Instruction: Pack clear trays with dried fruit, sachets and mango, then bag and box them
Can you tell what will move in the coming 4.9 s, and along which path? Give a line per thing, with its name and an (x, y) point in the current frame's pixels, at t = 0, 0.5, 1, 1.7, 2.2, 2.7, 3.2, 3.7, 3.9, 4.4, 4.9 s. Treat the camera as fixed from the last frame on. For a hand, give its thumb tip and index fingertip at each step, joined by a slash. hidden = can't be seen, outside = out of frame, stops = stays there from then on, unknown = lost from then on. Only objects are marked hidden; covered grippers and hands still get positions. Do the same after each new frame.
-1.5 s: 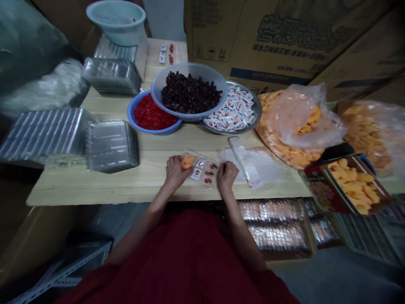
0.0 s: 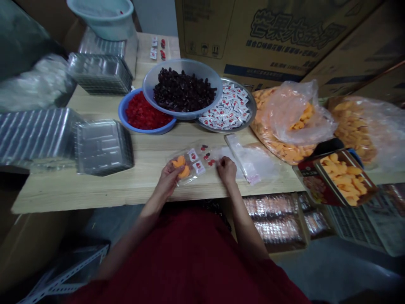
clear tray with mango, sachets and dried fruit: (192, 162) (195, 163) (200, 166) (206, 163) (206, 163) (210, 167) (211, 166) (212, 165) (209, 169) (196, 165) (197, 167)
clear plastic bag: (221, 156) (223, 156) (221, 156) (224, 159) (225, 160) (224, 162) (223, 161) (223, 159) (225, 162) (231, 167) (230, 166)
left hand: (184, 166)/(181, 160) (188, 168)/(184, 162) (194, 172)/(189, 167) (198, 167)/(197, 159) (199, 165)/(198, 158) (205, 169)/(202, 164) (205, 171)/(201, 166) (206, 170)/(201, 166) (204, 173)/(200, 168) (189, 172)/(184, 164) (191, 176)/(186, 169)
right hand: (218, 163)/(219, 165) (223, 162)/(223, 165) (222, 159)/(221, 160) (223, 150)/(222, 152) (224, 148)/(225, 152) (222, 153)/(219, 154) (229, 171)/(228, 169) (223, 167)/(224, 163) (228, 159)/(226, 155) (227, 157)/(227, 157) (226, 159)/(225, 160)

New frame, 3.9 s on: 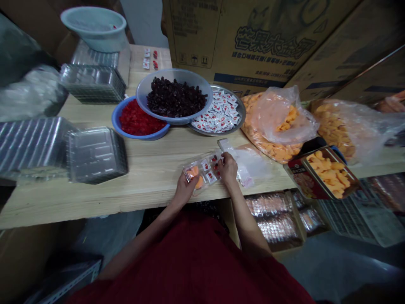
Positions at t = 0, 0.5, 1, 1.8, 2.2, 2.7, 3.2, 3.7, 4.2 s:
clear tray with mango, sachets and dried fruit: (204, 171) (190, 167) (192, 169) (200, 174) (201, 172) (205, 174) (212, 173) (221, 168) (227, 167)
left hand: (199, 175)/(195, 171) (184, 175)/(179, 168) (186, 179)/(181, 172) (192, 180)/(189, 171) (191, 175)/(191, 168) (197, 177)/(195, 170) (205, 176)/(201, 173) (206, 175)/(205, 174) (211, 177)/(204, 176)
right hand: (222, 161)/(220, 157) (221, 159)/(221, 159) (220, 161)/(219, 162) (217, 155)/(218, 157) (215, 155)/(218, 158) (212, 160)/(211, 161) (222, 179)/(219, 180) (219, 179)/(218, 184) (211, 184)/(209, 187)

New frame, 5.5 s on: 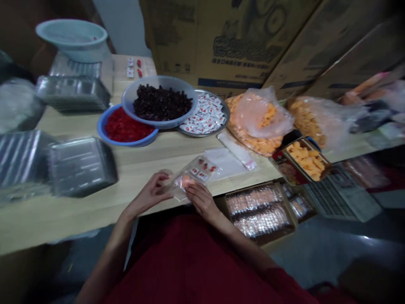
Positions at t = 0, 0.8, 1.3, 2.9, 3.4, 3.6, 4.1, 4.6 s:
clear tray with mango, sachets and dried fruit: (196, 175) (235, 193) (341, 213) (259, 217) (274, 216) (273, 214) (282, 208) (303, 208)
clear plastic bag: (194, 177) (235, 193) (341, 213) (259, 217) (274, 216) (273, 214) (282, 208) (303, 208)
left hand: (172, 194)/(171, 180) (228, 193)/(230, 186) (226, 190)/(223, 186) (256, 210)/(253, 211) (270, 209)/(268, 209) (269, 207)/(267, 207) (277, 202)/(275, 202) (297, 202)/(296, 201)
right hand: (191, 198)/(183, 196) (244, 199)/(240, 196) (353, 226)/(352, 225) unknown

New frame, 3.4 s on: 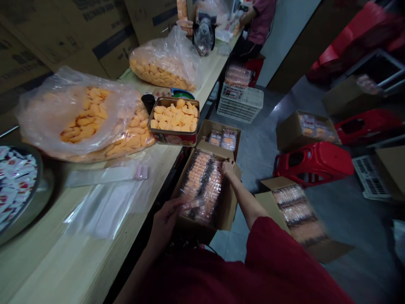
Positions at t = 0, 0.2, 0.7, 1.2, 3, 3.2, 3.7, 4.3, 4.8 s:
clear tray with mango, sachets and dried fruit: (192, 204) (193, 200) (195, 186) (207, 166) (223, 153) (219, 158) hidden hidden hidden
clear plastic bag: (192, 204) (193, 200) (195, 186) (207, 166) (223, 153) (219, 158) hidden hidden hidden
left hand: (181, 207)/(184, 204) (182, 203)/(185, 199) (184, 190)/(187, 186) (197, 168)/(200, 166) (194, 197)/(198, 192) (184, 210)/(187, 205) (169, 224)/(171, 220) (163, 233)/(166, 229) (152, 267)/(158, 257)
right hand: (221, 166)/(222, 165) (219, 166)/(223, 161) (218, 165)/(221, 165) (217, 168)/(219, 165) (222, 156)/(225, 151) (221, 158)/(223, 154) (217, 158)/(219, 155) (213, 175)/(215, 166) (199, 209)/(200, 196)

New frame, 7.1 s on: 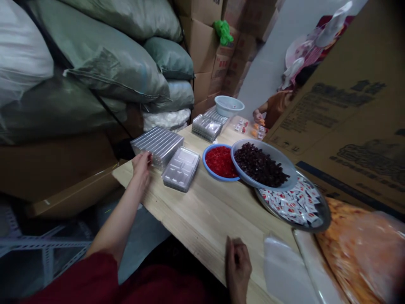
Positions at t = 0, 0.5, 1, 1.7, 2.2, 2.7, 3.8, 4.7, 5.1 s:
clear compartment tray: hidden (141, 161) (209, 211) (218, 237) (224, 224) (225, 225) (228, 227) (228, 222) (228, 222)
red dried fruit piece: hidden hidden hidden hidden hidden (223, 150) hidden (242, 226) (242, 226)
left hand: (151, 152)/(149, 154) (143, 160)/(142, 165) (199, 229)/(202, 238) (220, 170)/(220, 168) (218, 161)/(219, 161) (226, 154)/(228, 153) (249, 234)/(247, 236) (222, 156)/(222, 155) (257, 168)/(257, 165)
right hand: (230, 246)/(228, 252) (229, 247)/(229, 256) (231, 233)/(231, 219) (233, 247)/(249, 237) (224, 246)/(234, 231) (225, 245)/(234, 231) (232, 253)/(236, 242) stops

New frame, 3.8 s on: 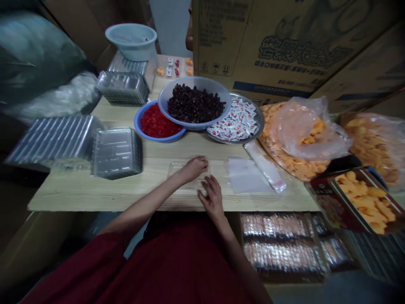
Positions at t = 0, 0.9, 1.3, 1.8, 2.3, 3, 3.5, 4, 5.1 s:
red dried fruit piece: hidden (153, 118) hidden hidden hidden (198, 175) stops
dark dried fruit piece: hidden hidden hidden (195, 105) (198, 133) (202, 174) stops
left hand: (208, 170)/(207, 173) (152, 117)/(152, 116) (192, 110)/(191, 108) (194, 109)/(193, 107) (207, 169)/(208, 169) (168, 132)/(169, 130) (169, 127)/(167, 121) (171, 123)/(169, 119) (199, 184)/(201, 184)

